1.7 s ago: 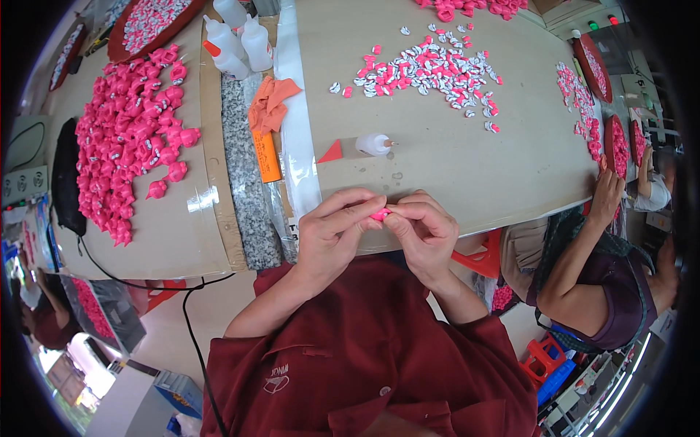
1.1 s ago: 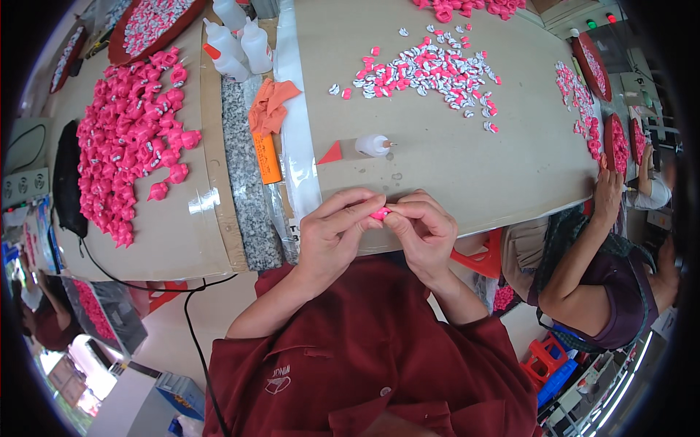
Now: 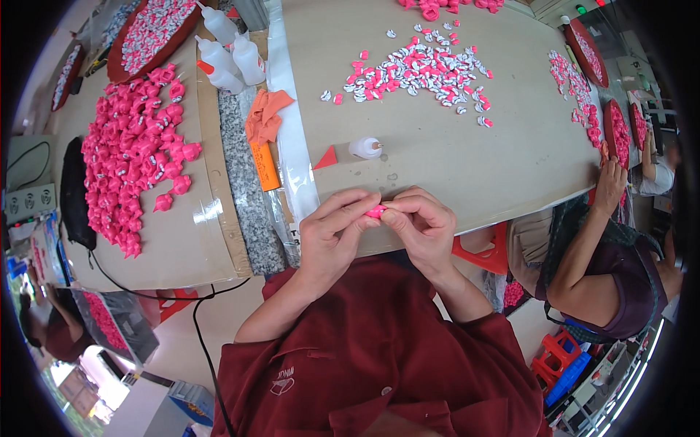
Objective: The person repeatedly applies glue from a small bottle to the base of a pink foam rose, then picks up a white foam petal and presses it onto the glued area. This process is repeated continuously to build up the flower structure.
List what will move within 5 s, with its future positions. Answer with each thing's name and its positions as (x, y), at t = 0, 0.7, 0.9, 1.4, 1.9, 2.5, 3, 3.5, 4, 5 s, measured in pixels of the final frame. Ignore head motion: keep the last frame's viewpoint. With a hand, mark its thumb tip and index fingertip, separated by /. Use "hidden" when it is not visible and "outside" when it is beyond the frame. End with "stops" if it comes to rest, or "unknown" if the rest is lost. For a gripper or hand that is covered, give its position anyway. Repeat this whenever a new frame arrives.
small white glue bottle: (365, 147) (365, 147) (365, 147) (376, 152) (385, 153) (419, 153) (423, 162) (431, 202) (429, 221) (431, 215)
pink foam rose: (375, 211) (370, 209) (354, 203) (233, 149) hidden hidden hidden hidden hidden hidden
pink foam rose: hidden hidden hidden hidden hidden outside (388, 182) (343, 188) stops
small white foam petal: hidden (379, 206) (363, 199) hidden hidden hidden hidden hidden hidden hidden
left hand: (373, 219)/(377, 197) (369, 220)/(369, 194) (356, 215)/(351, 191) (245, 159)/(228, 145) (254, 105)/(241, 85) (397, 5)/outside (379, 194)/(387, 163) (351, 202)/(351, 178) (348, 206)/(345, 179) (350, 205)/(345, 180)
right hand: (386, 214)/(386, 208) (405, 189)/(405, 172) (387, 180)/(398, 138) (375, 167)/(383, 142) (385, 166)/(397, 143) (401, 164)/(417, 139) (403, 171)/(424, 144) (407, 211)/(429, 178) (403, 232)/(423, 200) (407, 225)/(426, 197)

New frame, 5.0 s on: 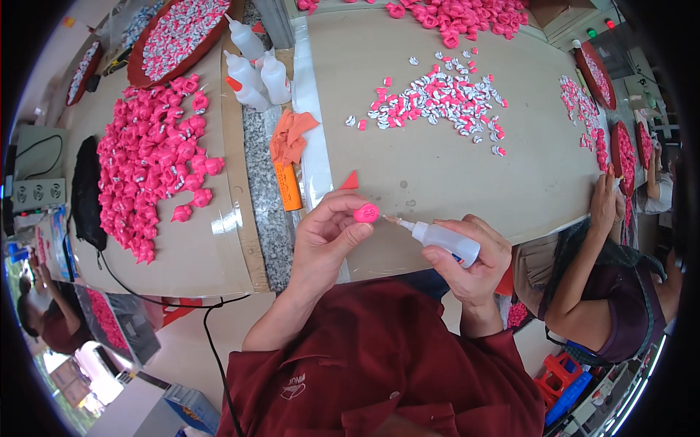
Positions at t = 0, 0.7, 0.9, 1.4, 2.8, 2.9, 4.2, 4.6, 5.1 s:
small white glue bottle: (447, 243) (410, 183) (387, 172) stops
pink foam rose: (366, 213) (365, 216) (365, 219) (365, 221) (390, 237) (391, 237) (395, 245) (392, 241) (390, 239)
small white foam petal: hidden hidden hidden (400, 122) (411, 226) (410, 228) (403, 242) (398, 239) (397, 237)
left hand: (370, 229)/(366, 204) (365, 232)/(362, 207) (366, 235)/(362, 209) (366, 235)/(363, 212) (388, 249)/(391, 224) (388, 250)/(391, 224) (389, 246)/(401, 231) (378, 244)/(395, 228) (384, 244)/(392, 227)
right hand: (423, 249)/(443, 224) (402, 195)/(410, 168) (383, 187)/(388, 162) (414, 132)/(411, 120) (417, 231)/(413, 221) (416, 233)/(413, 221) (407, 248)/(409, 245) (402, 245)/(405, 241) (399, 243)/(404, 240)

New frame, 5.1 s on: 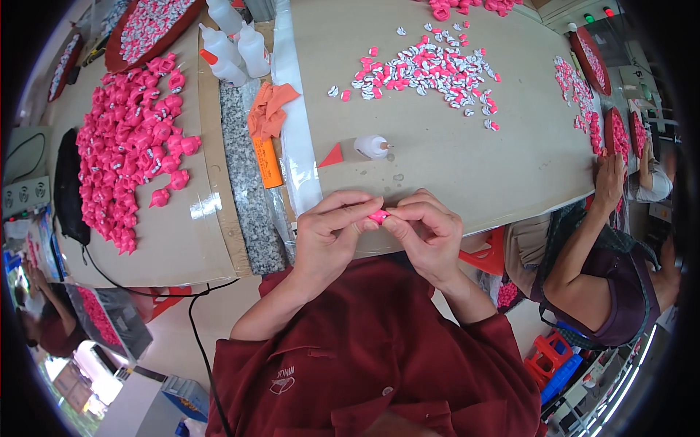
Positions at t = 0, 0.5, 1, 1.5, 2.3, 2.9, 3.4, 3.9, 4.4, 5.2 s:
small white glue bottle: (372, 146) (372, 146) (372, 146) (372, 146) (372, 146) (372, 146) (372, 146) (421, 157) (464, 164) (433, 170)
pink foam rose: (377, 216) (378, 217) (377, 215) (373, 208) (373, 209) (364, 208) hidden hidden hidden hidden
pink foam rose: (441, 13) (441, 13) (441, 13) (441, 13) (441, 13) (441, 13) (441, 13) (441, 13) (436, 13) (397, 206)
left hand: (371, 221)/(379, 203) (372, 220)/(379, 202) (374, 225)/(380, 198) (372, 216)/(373, 188) (370, 218)/(376, 195) (366, 216)/(367, 194) (143, 154)/(122, 140) (434, 24)/(417, 7) (431, 9)/(428, 2) (394, 217)/(396, 180)
right hand: (387, 220)/(392, 217) (387, 221)/(391, 216) (387, 217)/(391, 215) (413, 199)/(411, 196) (388, 207)/(384, 207) (381, 206)/(378, 202) (387, 183)/(397, 158) (399, 168)/(415, 143) (440, 168)/(454, 142) (406, 179)/(428, 149)

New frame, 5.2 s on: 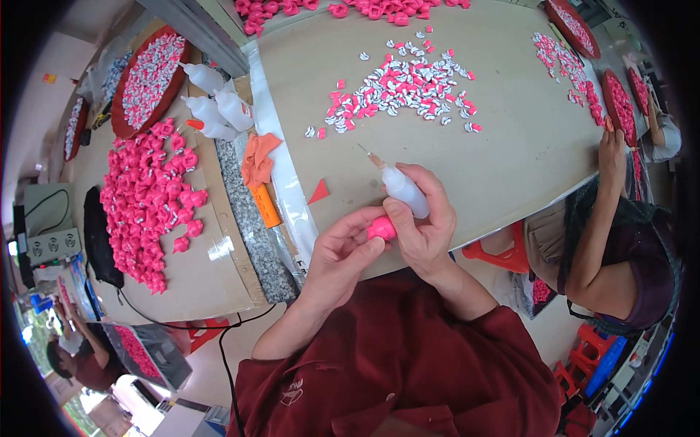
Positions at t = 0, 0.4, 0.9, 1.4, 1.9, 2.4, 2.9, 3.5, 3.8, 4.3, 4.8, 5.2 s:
small white glue bottle: (405, 191) (420, 215) (429, 241) (424, 240) (425, 237) (428, 237) (417, 200) (348, 178) stops
pink foam rose: (381, 229) (362, 218) (352, 216) (351, 217) (352, 217) (351, 218) (343, 218) (332, 228) (338, 231) (353, 238) (374, 242) (381, 244)
left hand: (379, 241)/(378, 205) (365, 228)/(367, 202) (356, 232)/(351, 209) (358, 232)/(350, 207) (359, 232)/(350, 208) (357, 233)/(349, 208) (351, 233)/(343, 209) (340, 242)/(330, 219) (344, 248)/(336, 224) (353, 252)/(350, 225) (373, 255)/(373, 234) (378, 252)/(382, 232)
right hand: (384, 203)/(400, 170) (397, 229)/(416, 193) (405, 252)/(420, 219) (403, 251)/(417, 221) (404, 248)/(418, 219) (407, 247)/(422, 218) (406, 213)/(416, 183) (385, 172)/(378, 151) (362, 127)/(359, 119) (388, 164)/(387, 158) (389, 244)/(382, 236) (398, 241)/(395, 233)

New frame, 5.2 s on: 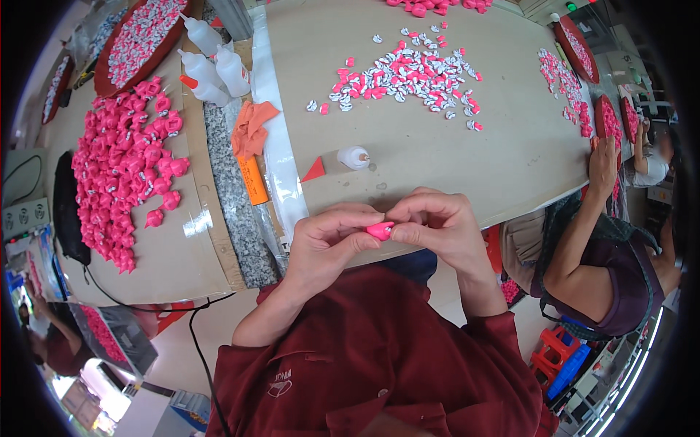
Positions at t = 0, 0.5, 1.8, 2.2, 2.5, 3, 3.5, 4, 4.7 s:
small white glue bottle: (353, 158) (353, 158) (353, 158) (353, 158) (353, 158) (353, 158) (353, 158) (353, 158) (389, 157)
pink foam rose: (378, 231) (373, 230) (365, 233) (365, 232) (365, 232) (366, 230) (361, 228) (242, 176) hidden
small white foam petal: (388, 229) (381, 230) (373, 232) (371, 232) (372, 231) (372, 231) (370, 228) (251, 171) hidden
left hand: (373, 239)/(380, 218) (369, 236)/(376, 218) (361, 238)/(367, 221) (363, 239)/(368, 221) (362, 238)/(367, 219) (363, 236)/(366, 218) (359, 234)/(361, 213) (241, 185)/(233, 167) (355, 18)/(346, 6)

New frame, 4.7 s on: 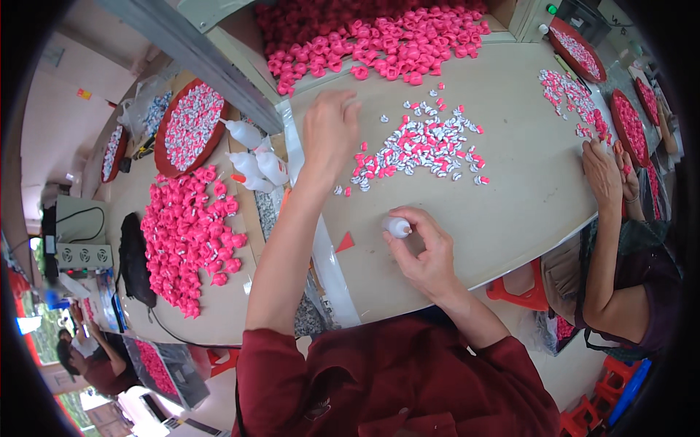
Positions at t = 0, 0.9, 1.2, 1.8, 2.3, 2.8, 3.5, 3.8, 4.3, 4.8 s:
small white glue bottle: (397, 227) (402, 252) (415, 279) (420, 281) (425, 280) (416, 246) (375, 230) stops
pink foam rose: (359, 72) (372, 260) (360, 266) (366, 264) (366, 265) (365, 269) (377, 279) (383, 278) (390, 279) (395, 281)
small white foam petal: hidden hidden hidden hidden hidden hidden (458, 178) (447, 201) (426, 238) (402, 276)
left hand: (359, 106)/(349, 95) (373, 273)/(370, 252) (367, 277)/(359, 258) (372, 277)/(364, 257) (372, 278)/(363, 255) (370, 282)/(362, 260) (379, 292)/(376, 270) (383, 291)/(381, 268) (392, 289)/(387, 269) (392, 288)/(393, 270)
right hand: (391, 235)/(395, 215) (390, 261)/(399, 233) (406, 288)/(414, 256) (408, 292)/(417, 263) (412, 290)/(421, 262) (409, 262)/(416, 231) (462, 191)/(461, 180) (457, 188)/(455, 181) (403, 276)/(398, 267) (411, 279)/(408, 267)

